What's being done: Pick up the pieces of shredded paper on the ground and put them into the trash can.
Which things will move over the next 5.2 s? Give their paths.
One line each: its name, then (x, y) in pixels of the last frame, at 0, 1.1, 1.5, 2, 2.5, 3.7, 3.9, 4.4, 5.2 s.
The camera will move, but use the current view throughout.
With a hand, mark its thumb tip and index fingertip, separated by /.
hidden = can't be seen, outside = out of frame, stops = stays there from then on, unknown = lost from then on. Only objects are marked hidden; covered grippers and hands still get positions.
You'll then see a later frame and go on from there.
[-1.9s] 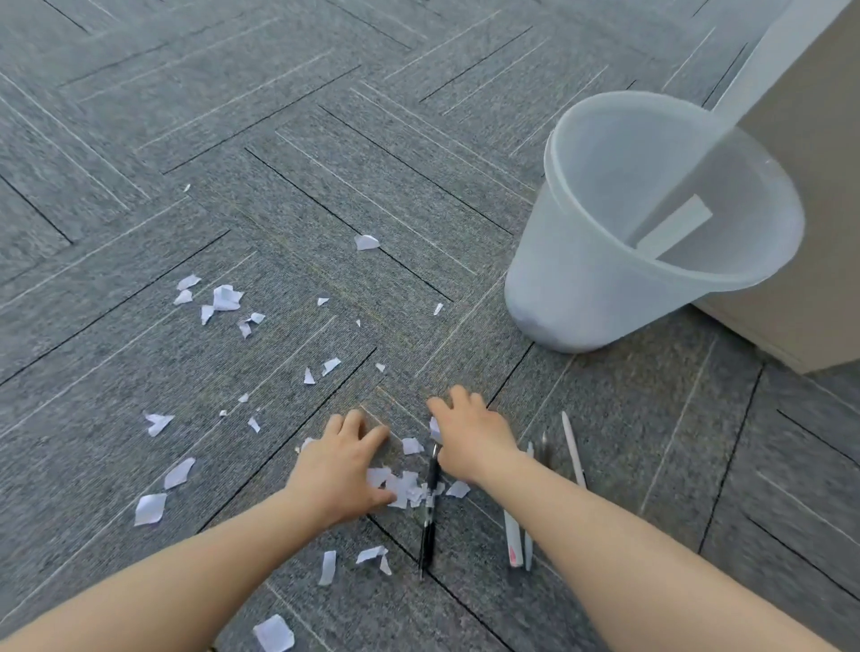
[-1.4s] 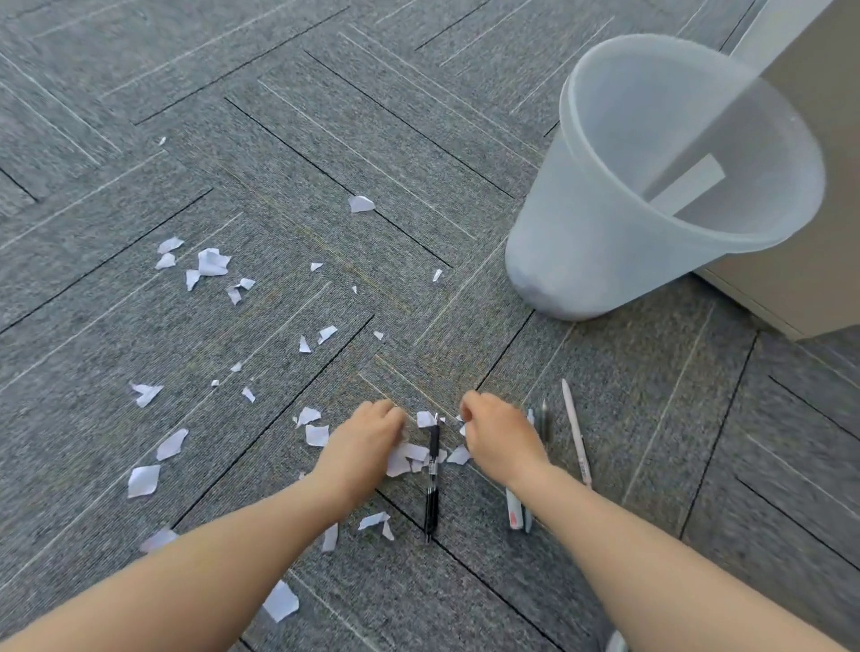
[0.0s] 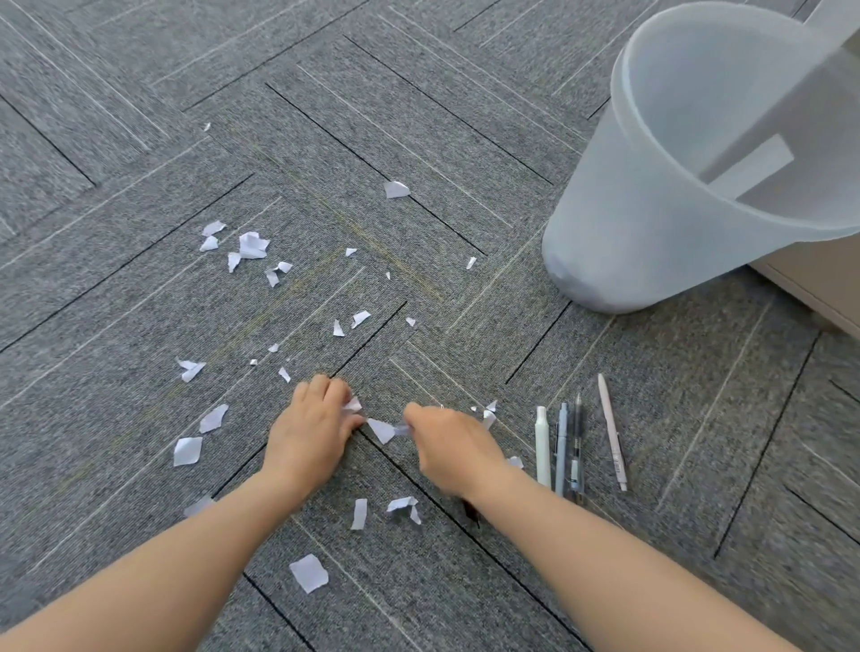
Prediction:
handful of white paper scraps: (349, 407) (258, 271) (283, 265) (225, 243) (258, 241) (240, 256) (257, 268) (334, 247) (695, 190)
left hand: (365, 409)/(346, 396) (265, 274)/(253, 255) (292, 271)/(281, 276) (229, 244)/(224, 248) (257, 225)/(251, 230) (244, 240)/(228, 238) (243, 240)/(232, 254) (328, 229)/(328, 250) (779, 4)/(734, 91)
right hand: (426, 430)/(420, 435) (344, 323)/(341, 317) (331, 301)/(330, 304) (345, 245)/(355, 246) (381, 221)/(372, 206) (342, 314)/(356, 297) (350, 309)/(360, 310) (407, 236)/(401, 242) (822, 77)/(778, 107)

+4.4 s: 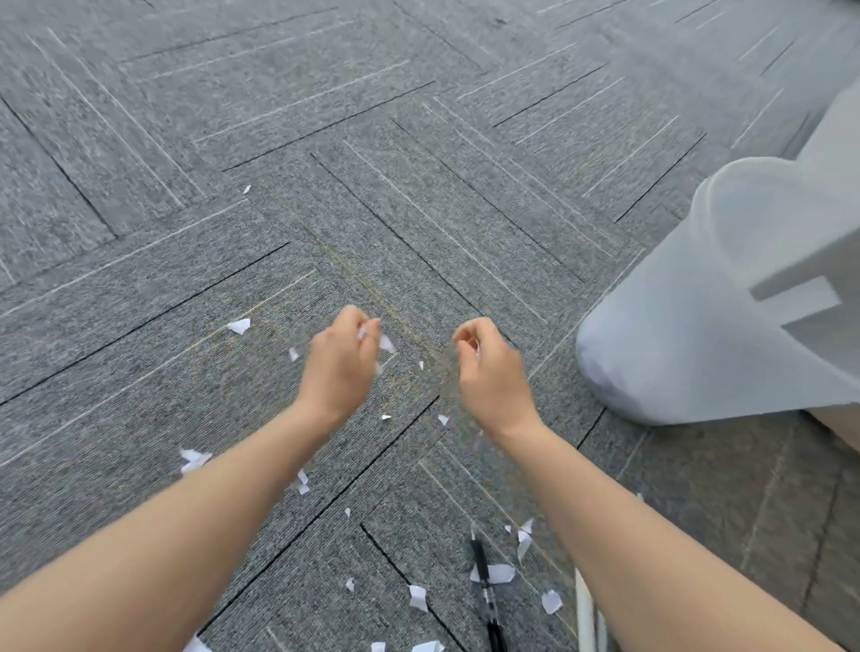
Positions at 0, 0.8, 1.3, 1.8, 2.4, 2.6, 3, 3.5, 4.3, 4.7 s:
handful of white paper scraps: (374, 336) (765, 333) hidden hidden hidden hidden hidden hidden hidden hidden
left hand: (376, 322)/(372, 343) outside/(806, 246) (392, 315)/(389, 312) (250, 350)/(216, 313) (252, 322)/(250, 331) (297, 347)/(294, 339) (310, 359)/(305, 367) (395, 418)/(390, 403) (181, 465)/(168, 477) (204, 447)/(189, 455)
right hand: (460, 339)/(454, 345) outside/(845, 265) (521, 316)/(503, 317) (500, 352)/(509, 355) (416, 360)/(421, 362) (426, 365)/(428, 373) (438, 416)/(440, 405) (430, 382)/(432, 382) (301, 448)/(294, 432) (296, 437)/(293, 445)

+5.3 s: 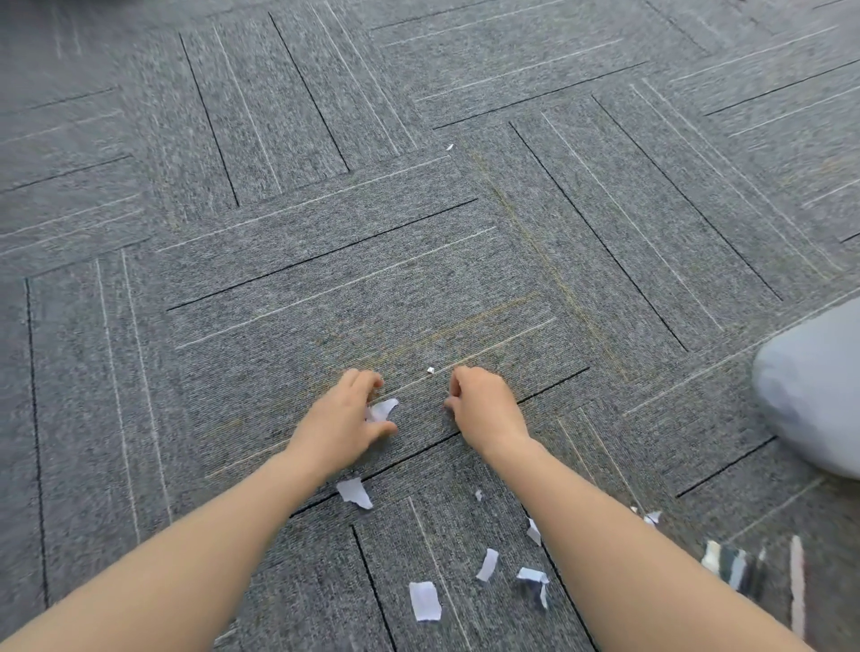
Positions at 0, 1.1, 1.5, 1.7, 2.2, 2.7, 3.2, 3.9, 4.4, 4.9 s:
handful of white paper scraps: (380, 411) (368, 483) (371, 493) (389, 485) outside outside hidden hidden hidden hidden
handful of white paper scraps: (527, 575) (527, 575) (527, 575) (527, 575) (527, 575) (527, 575) (527, 575) (527, 575) (509, 570) (519, 574)
left hand: (395, 422)/(382, 393) (378, 475)/(363, 492) (383, 492)/(372, 497) (387, 482)/(389, 498) outside outside (568, 476)/(555, 460) (435, 596)/(431, 556) (506, 562)/(499, 529) (520, 555)/(519, 569)
right hand: (450, 395)/(456, 396) (490, 464)/(480, 474) (487, 484)/(474, 488) (497, 464)/(495, 474) outside outside (684, 522)/(655, 494) (641, 526)/(640, 530) (656, 529)/(648, 505) (656, 514)/(656, 524)

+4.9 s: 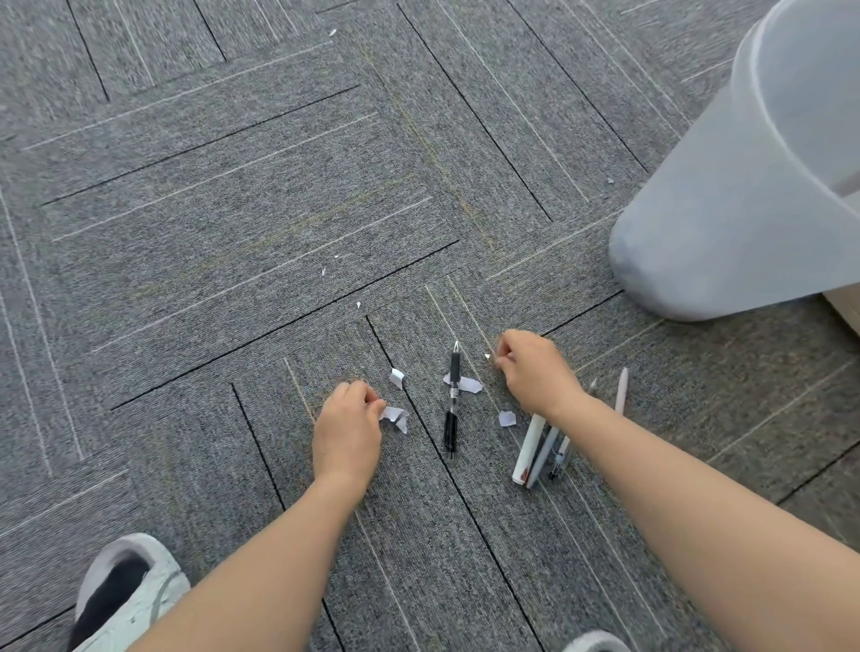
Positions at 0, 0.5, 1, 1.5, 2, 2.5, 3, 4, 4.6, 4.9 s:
handful of white paper scraps: (383, 413) (398, 383) (402, 404) (415, 386) (437, 378) (444, 376) (315, 305) (303, 262) (318, 204) outside
left hand: (379, 394)/(376, 404) (403, 370)/(401, 379) (422, 411)/(400, 390) (396, 383)/(408, 379) (441, 375)/(435, 376) (446, 373)/(444, 375) (317, 302)/(318, 306) (299, 259)/(302, 263) (321, 190)/(329, 199) outside
right hand: (504, 357)/(501, 363) (483, 358)/(486, 364) (461, 380)/(468, 374) (514, 382)/(502, 384) (504, 413)/(514, 409) (487, 384)/(491, 399) (375, 324)/(377, 317) (330, 258)/(340, 256) (387, 198)/(389, 212) outside

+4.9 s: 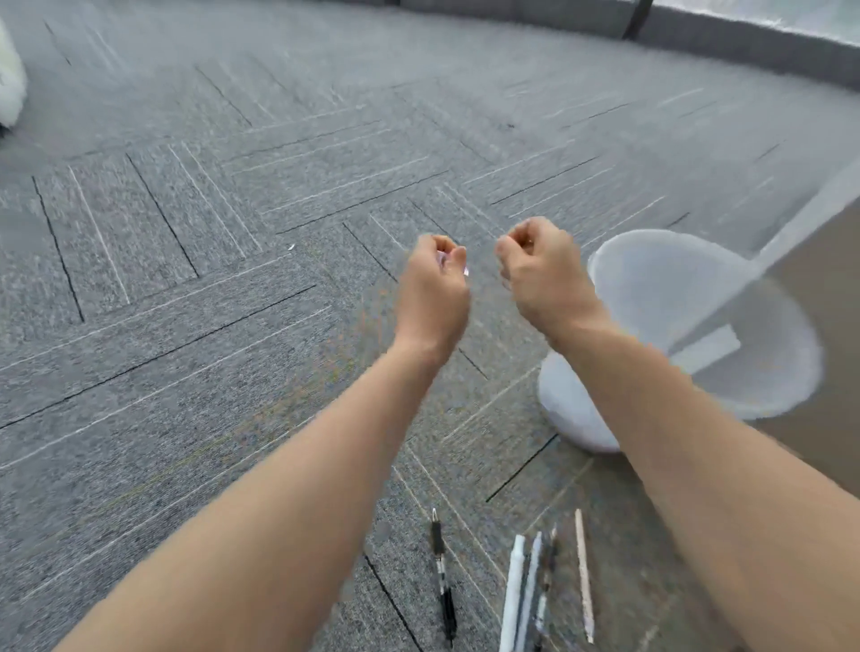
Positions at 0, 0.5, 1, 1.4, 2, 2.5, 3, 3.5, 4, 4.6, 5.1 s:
handful of white paper scraps: (447, 261) (630, 363) stops
left hand: (456, 250)/(460, 257) (706, 296)/(690, 306) (630, 204)/(625, 223) (342, 319)/(357, 324) (299, 373)/(307, 376) (469, 331)/(475, 332) (529, 336)/(528, 338) (489, 317)/(486, 320) (623, 213)/(618, 211) (665, 261)/(677, 264) (568, 298)/(561, 303)
right hand: (499, 239)/(500, 250) (726, 297)/(707, 313) (672, 193)/(651, 204) (445, 335)/(431, 346) (303, 431)/(308, 429) (422, 384)/(421, 387) (479, 385)/(473, 382) (483, 354)/(477, 354) (633, 217)/(632, 215) (703, 294)/(696, 286) (623, 359)/(613, 357)

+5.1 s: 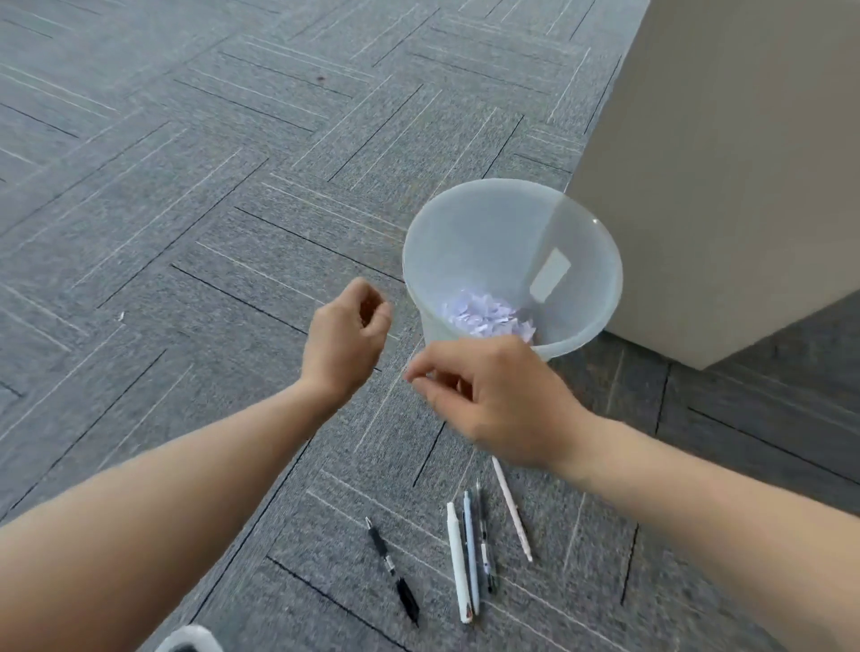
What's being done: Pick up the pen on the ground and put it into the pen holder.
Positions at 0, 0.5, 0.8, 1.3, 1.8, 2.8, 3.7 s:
bunch of pens: (472, 554) (472, 554) (472, 554) (456, 521) (429, 510) hidden hidden
left hand: (387, 302)/(380, 312) (399, 512)/(355, 513) (437, 525)/(375, 523) (456, 550)/(430, 514) (412, 517)/(408, 510) unknown
right hand: (419, 381)/(412, 380) (470, 503)/(486, 457) (447, 525)/(481, 451) (447, 516)/(461, 505) (452, 519)/(459, 505) unknown

